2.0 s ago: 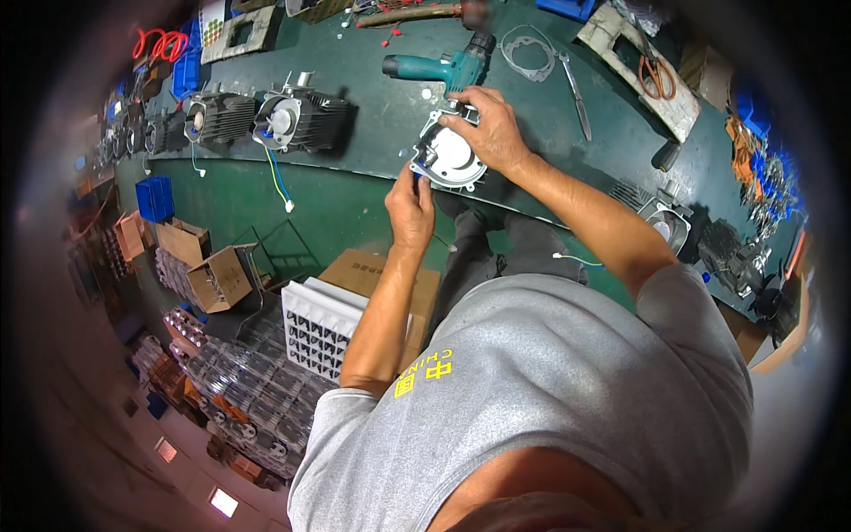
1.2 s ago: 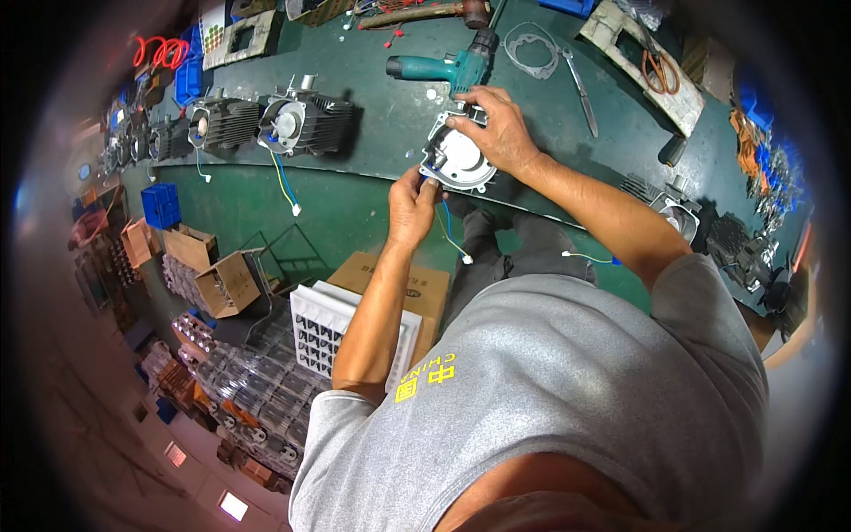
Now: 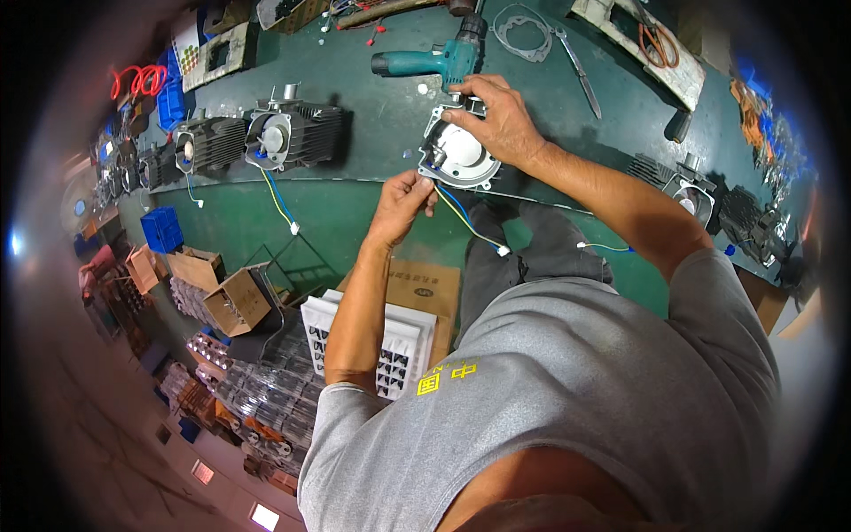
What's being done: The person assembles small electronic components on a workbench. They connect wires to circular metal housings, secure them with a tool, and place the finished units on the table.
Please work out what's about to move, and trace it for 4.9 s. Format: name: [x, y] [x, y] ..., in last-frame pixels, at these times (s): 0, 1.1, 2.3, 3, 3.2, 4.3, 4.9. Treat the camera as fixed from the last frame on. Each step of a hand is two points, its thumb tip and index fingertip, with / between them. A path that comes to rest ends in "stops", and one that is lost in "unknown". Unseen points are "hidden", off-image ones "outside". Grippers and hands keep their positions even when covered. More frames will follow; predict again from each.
blue sensor with blue-yellow wires: [461, 218] [484, 207] [474, 196] stops
blue sensor with blue-yellow wires: [608, 247] [608, 247] [608, 247] [607, 235] [619, 237] [620, 244] [627, 236]
left hand: [431, 180]/[432, 192] [435, 180]/[439, 195] [487, 222]/[486, 226] [620, 225]/[617, 227] [624, 223]/[621, 228] [630, 223]/[615, 207] [627, 219]/[625, 208]
right hand: [449, 118]/[456, 91] [452, 119]/[459, 92] [570, 246]/[576, 244] [613, 233]/[605, 238] [620, 238]/[613, 250] [628, 268]/[625, 278] [633, 263]/[630, 262]

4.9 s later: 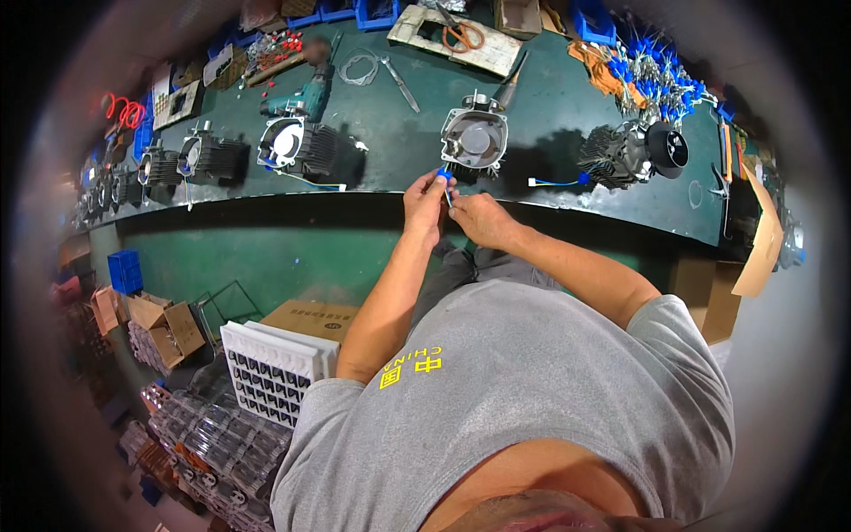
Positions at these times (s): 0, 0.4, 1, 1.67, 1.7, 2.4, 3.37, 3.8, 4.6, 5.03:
finned metal housing with gray center: [475, 138] [475, 138] [475, 138] [475, 138] [475, 138] [463, 154] stops
blue sensor with blue-yellow wires: [447, 193] [443, 197] [441, 204] [439, 189] [439, 188] [450, 209] [464, 217] [457, 213] [466, 215] [440, 176]
left hand: [441, 176]/[444, 171] [437, 179]/[440, 172] [435, 187]/[432, 178] [439, 176]/[433, 173] [441, 177]/[434, 174] [438, 180]/[437, 179] [438, 183]/[432, 175] [438, 180]/[436, 173] [433, 179]/[436, 183] [442, 183]/[433, 186]
right hand: [454, 211]/[458, 216] [448, 220]/[453, 230] [449, 222]/[452, 229] [452, 220]/[458, 224] [453, 221]/[459, 225] [453, 123]/[450, 105] [452, 120]/[452, 104] stops

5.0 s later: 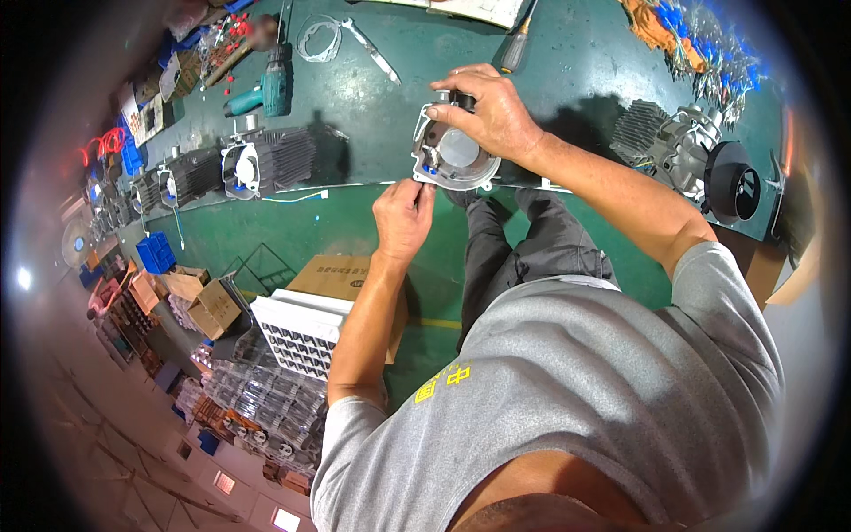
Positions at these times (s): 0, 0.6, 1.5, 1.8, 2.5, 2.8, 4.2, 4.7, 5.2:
blue sensor with blue-yellow wires: [431, 174] [457, 206] [450, 204] [456, 204] [462, 198] [429, 172] [433, 173] [483, 216] [480, 200]
left hand: [432, 186]/[422, 189] [432, 190]/[437, 195] [430, 189]/[418, 173] [430, 189]/[418, 183] [424, 182]/[428, 181] [428, 187]/[418, 189] [435, 188]/[426, 189] [423, 174]/[439, 187] [403, 236]/[411, 249]
right hand: [435, 116]/[437, 88] [437, 118]/[437, 90] [438, 117]/[442, 90] [437, 118]/[442, 91] [438, 115]/[443, 87] [439, 115]/[444, 88] [439, 116]/[445, 89] [445, 113]/[451, 87] [454, 113]/[445, 81]

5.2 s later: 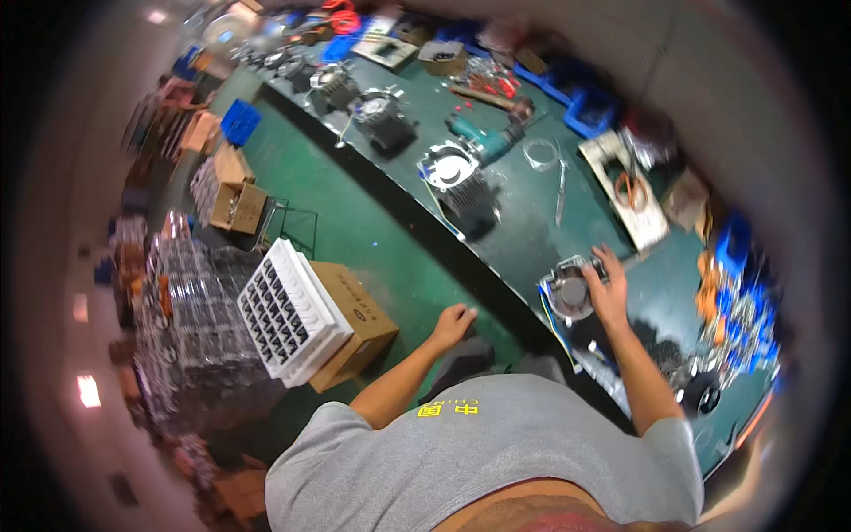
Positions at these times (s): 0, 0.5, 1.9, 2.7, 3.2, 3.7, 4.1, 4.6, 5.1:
left hand: [471, 313]/[464, 326] [368, 360]/[369, 364] [260, 212]/[263, 213] [241, 192]/[243, 196] [233, 171]/[231, 174] [224, 120]/[225, 121] [229, 122]/[229, 123] [246, 79]/[247, 80] [251, 73]/[251, 77]
right hand: [584, 268]/[593, 248] [503, 231]/[494, 219] [267, 145]/[270, 145] [238, 109]/[241, 109] [266, 105]/[269, 105] [271, 105]/[275, 106] [276, 101]/[279, 102] [268, 102]/[267, 104] [235, 123]/[233, 125]

